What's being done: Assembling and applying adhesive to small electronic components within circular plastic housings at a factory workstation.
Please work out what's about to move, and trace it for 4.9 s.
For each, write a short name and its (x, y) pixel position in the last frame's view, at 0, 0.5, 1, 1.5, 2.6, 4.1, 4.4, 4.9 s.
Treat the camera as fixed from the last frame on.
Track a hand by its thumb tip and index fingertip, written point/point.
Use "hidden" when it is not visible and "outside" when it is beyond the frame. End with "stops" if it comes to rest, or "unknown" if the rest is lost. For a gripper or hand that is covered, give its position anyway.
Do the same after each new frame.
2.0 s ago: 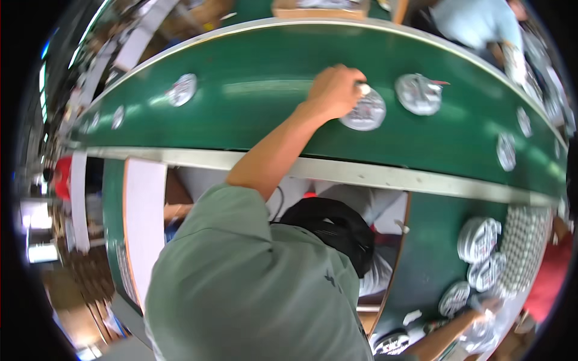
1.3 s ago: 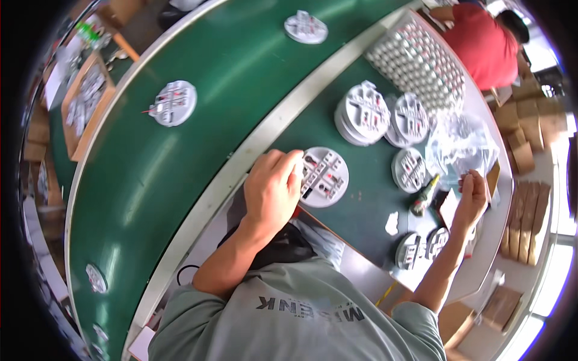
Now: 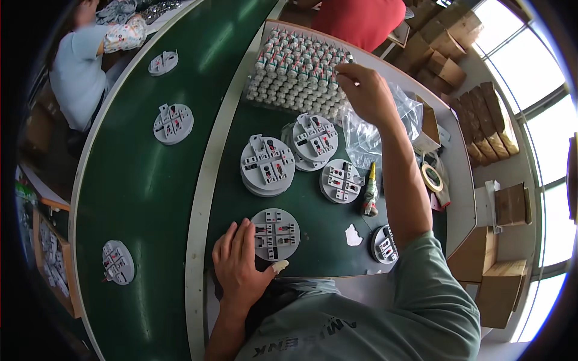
round gray plastic housing: (275, 235) (275, 235) (275, 235) (271, 235) (276, 221) (274, 209) (283, 208) (288, 199)
taped tool with yellow tip: (370, 191) (370, 191) (370, 191) (370, 191) (374, 178) (312, 197) (376, 177) (362, 168)
small motor with wires: hidden (322, 81) (326, 223) (289, 231) (275, 225) stops
left hand: (282, 263)/(252, 225) (285, 262)/(249, 225) (278, 258)/(251, 219) (270, 259)/(244, 220) (272, 255)/(249, 215) (271, 241)/(252, 200) (283, 236)/(264, 190) (288, 230)/(271, 185)
right hand: (339, 78)/(339, 70) (323, 82)/(328, 71) (324, 238)/(321, 217) (284, 247)/(282, 238) (371, 184)/(385, 167) (292, 208)/(302, 189) (365, 186)/(373, 174) (299, 209)/(296, 201)

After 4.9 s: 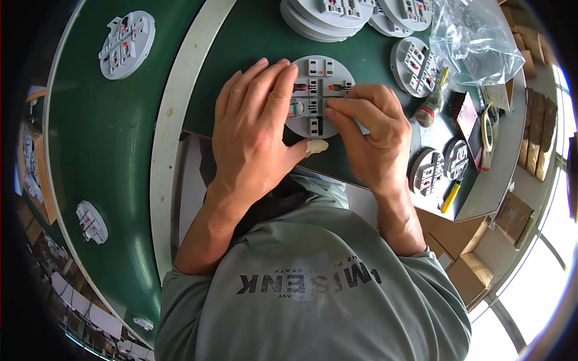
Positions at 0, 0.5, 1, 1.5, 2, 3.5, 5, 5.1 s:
round gray plastic housing: (318, 96) (319, 88) (328, 83) (317, 38) (312, 68) (306, 77) (118, 40) (118, 40)
round gray plastic housing: (126, 45) (126, 45) (126, 45) (126, 45) (126, 45) (126, 45) (125, 115) (141, 97)
left hand: (304, 137)/(294, 66) (299, 136)/(289, 48) (319, 129)/(331, 46) (256, 23)/(291, 36) (280, 11)/(288, 82) (268, 19)/(280, 82) (126, 76)/(131, 62) (133, 77)/(136, 65)
right hand: (330, 114)/(330, 101) (479, 72)/(481, 61) (446, 3)/outside outside outside/(459, 3) (461, 8)/(467, 11) (489, 57)/(489, 51) (485, 56)/(485, 51)

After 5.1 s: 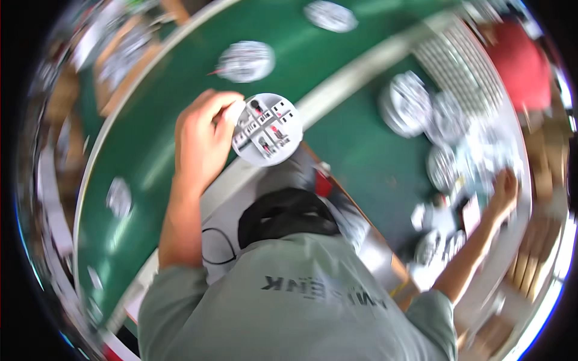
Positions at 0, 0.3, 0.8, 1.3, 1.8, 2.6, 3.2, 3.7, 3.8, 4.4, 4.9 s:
round gray plastic housing: (266, 129) (394, 168) (393, 169) (394, 164) (396, 161) (395, 158) (405, 152) (418, 149) stops
taped tool with yellow tip: (456, 202) (456, 202) (456, 202) (456, 202) (456, 202) (456, 202) (456, 202) (436, 175) (426, 179) (444, 174) (471, 198)
small motor with wires: hidden hidden hidden (482, 109) (511, 129) (350, 168) (368, 172) stops
left hand: (250, 104)/(257, 96) (366, 150)/(366, 144) (365, 158)/(367, 152) (369, 147)/(369, 142) (381, 166)/(377, 149) (359, 177)/(388, 137) (380, 182)/(403, 129) (388, 171)/(415, 126) (389, 169)/(417, 126) (391, 169)/(418, 124) (402, 176)/(427, 126)
right hand: (504, 180)/(506, 175) (402, 187)/(409, 182) (379, 186)/(387, 178) (495, 117)/(500, 121) (505, 134)/(509, 131) (372, 172)/(379, 160) (451, 190)/(470, 191) (409, 164)/(431, 152) (399, 161)/(420, 147) (419, 158)/(439, 151) (465, 193)/(476, 192)

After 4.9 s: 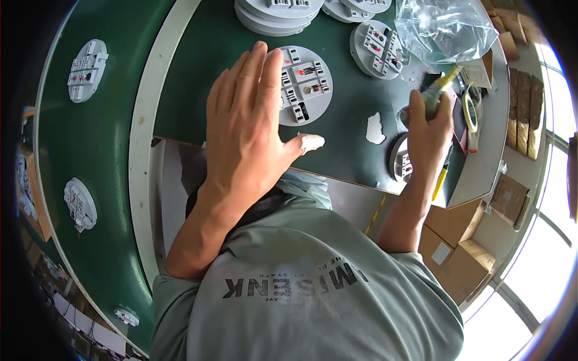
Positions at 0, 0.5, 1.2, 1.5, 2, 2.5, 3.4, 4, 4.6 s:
round gray plastic housing: (294, 86) (303, 75) (305, 73) (307, 73) (311, 69) (304, 37) (271, 61) (272, 73) (278, 77)
taped tool with yellow tip: (431, 96) (424, 85) stops
left hand: (298, 135)/(279, 50) (299, 118)/(283, 40) (295, 111)/(290, 38) (297, 111)/(293, 39) (303, 110)/(288, 37) (277, 59)/(300, 48) (208, 28)/(250, 79) (200, 43)/(237, 61) (209, 53)/(231, 74)
right hand: (418, 97)/(435, 85) (321, 89)/(323, 74) (320, 86)/(324, 75) (315, 90)/(321, 79) (332, 88)/(340, 66) (466, 27)/(464, 15) outside outside outside

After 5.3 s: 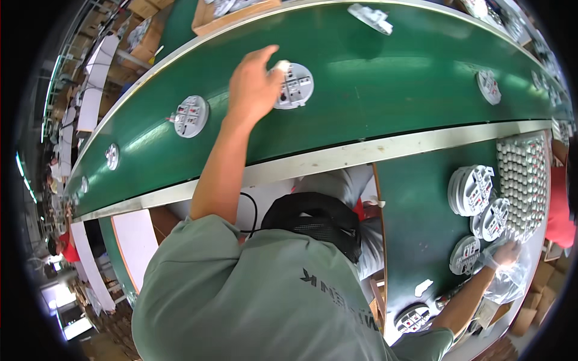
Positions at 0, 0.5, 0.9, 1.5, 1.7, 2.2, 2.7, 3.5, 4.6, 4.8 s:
round gray plastic housing: (291, 86) (295, 82) (399, 144) (425, 200) (423, 198) (423, 211) (425, 212) (416, 226) (435, 233) (435, 233)
small motor with wires: hidden hidden hidden hidden hidden hidden hidden hidden (475, 248) (434, 234)
left hand: (286, 69)/(272, 49) (310, 102)/(275, 64) (392, 171)/(399, 107) (408, 208)/(439, 186) (412, 199)/(439, 178) (414, 210)/(447, 191) (400, 221)/(448, 190) (401, 237)/(441, 208) (402, 234)/(450, 206) (404, 234)/(453, 204)
right hand: (513, 239)/(518, 240) (519, 241)/(523, 237) (513, 290)/(517, 287) (451, 345)/(456, 343) (464, 329)/(469, 325) (468, 326)/(474, 320) (438, 237)/(443, 234) (415, 238)/(426, 232) (475, 243)/(483, 240) (433, 242)/(444, 235)

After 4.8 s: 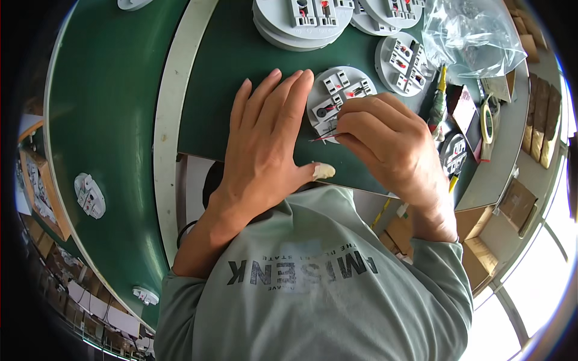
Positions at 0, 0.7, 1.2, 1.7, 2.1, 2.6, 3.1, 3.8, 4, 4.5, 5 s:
round gray plastic housing: (341, 103) (325, 97) (339, 90) (336, 82) (334, 72) (337, 67) (354, 61) (352, 63) (352, 60) (363, 53) (353, 38)
taped tool with yellow tip: (438, 106) (438, 106) (438, 106) (468, 122) (354, 114) (397, 96) (467, 102) (448, 61) stops
small motor with wires: (338, 132) (300, 120) (322, 91) (322, 91) (322, 91) (322, 91) (322, 91) (322, 91) (322, 91) (351, 58) hidden
left hand: (313, 157)/(310, 72) (306, 129)/(317, 54) (310, 121)/(318, 77) (315, 118)/(317, 50) (313, 110)/(316, 35) (313, 108)/(316, 36) (338, 108)/(339, 27) (329, 103)/(336, 31) (332, 105)/(336, 27) (350, 90)/(362, 26) (318, 28)/(317, 22)
right hand: (350, 138)/(350, 123) (323, 138)/(309, 127) (448, 103)/(458, 94) (436, 118)/(466, 102) (311, 108)/(335, 82) (352, 89)/(386, 68) (437, 96)/(457, 88) (359, 83)/(363, 69) (390, 75)/(396, 61) (463, 12)/(469, 9) outside

